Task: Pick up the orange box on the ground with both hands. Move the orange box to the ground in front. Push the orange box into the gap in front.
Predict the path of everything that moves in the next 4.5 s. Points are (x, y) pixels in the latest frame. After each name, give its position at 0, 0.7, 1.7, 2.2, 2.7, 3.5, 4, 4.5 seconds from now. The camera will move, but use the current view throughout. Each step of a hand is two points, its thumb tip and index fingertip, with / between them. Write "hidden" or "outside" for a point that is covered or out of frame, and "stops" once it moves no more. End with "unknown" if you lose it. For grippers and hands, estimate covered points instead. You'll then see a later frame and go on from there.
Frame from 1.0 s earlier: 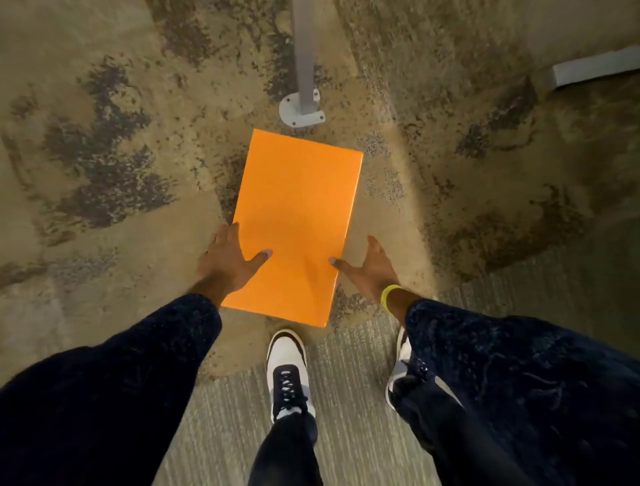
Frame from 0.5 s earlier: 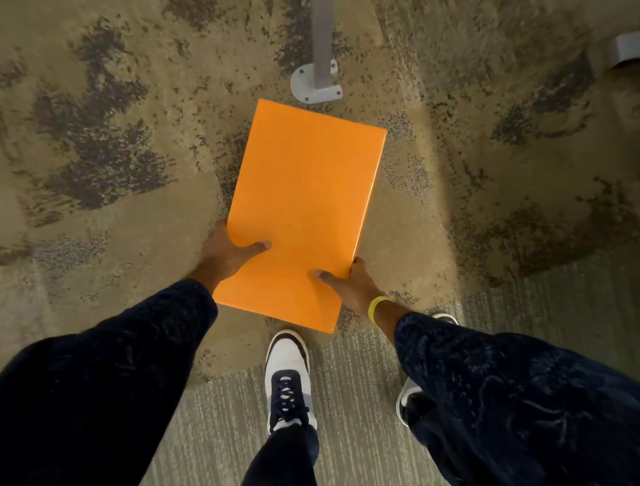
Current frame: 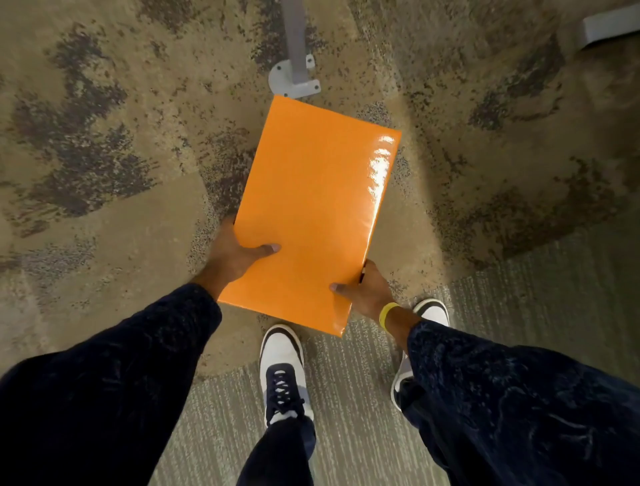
orange box: (312, 212) (502, 222) (627, 109) (621, 97) outside outside outside outside
left hand: (277, 245)/(245, 218) (461, 234)/(411, 192) (582, 97)/(573, 73) (571, 85)/(568, 59) (572, 96)/(607, 45) (593, 102)/(631, 46) (606, 77)/(631, 31) (600, 78)/(610, 24)
right hand: (332, 287)/(354, 264) (512, 309)/(527, 288) (594, 170)/(599, 175) (589, 155)/(602, 160) (583, 158)/(635, 162) (587, 133)/outside (579, 114)/(631, 127) (602, 121)/outside

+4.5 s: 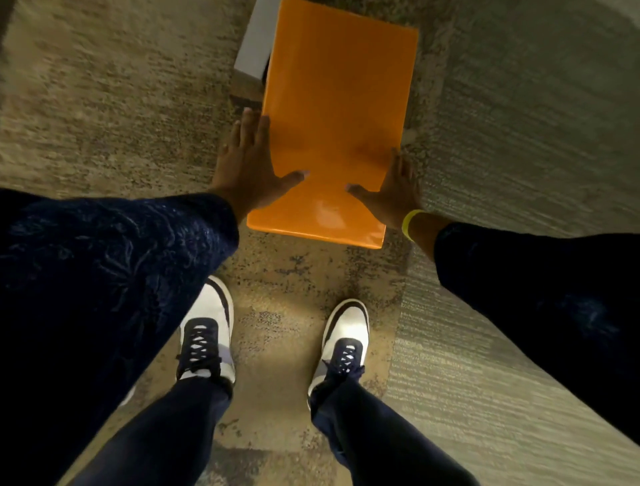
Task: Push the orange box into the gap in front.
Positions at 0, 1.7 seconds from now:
orange box: (333, 125) (349, 34)
left hand: (306, 172)/(258, 114) (314, 59)/(294, 14)
right hand: (346, 184)/(397, 150) (367, 68)/(399, 68)

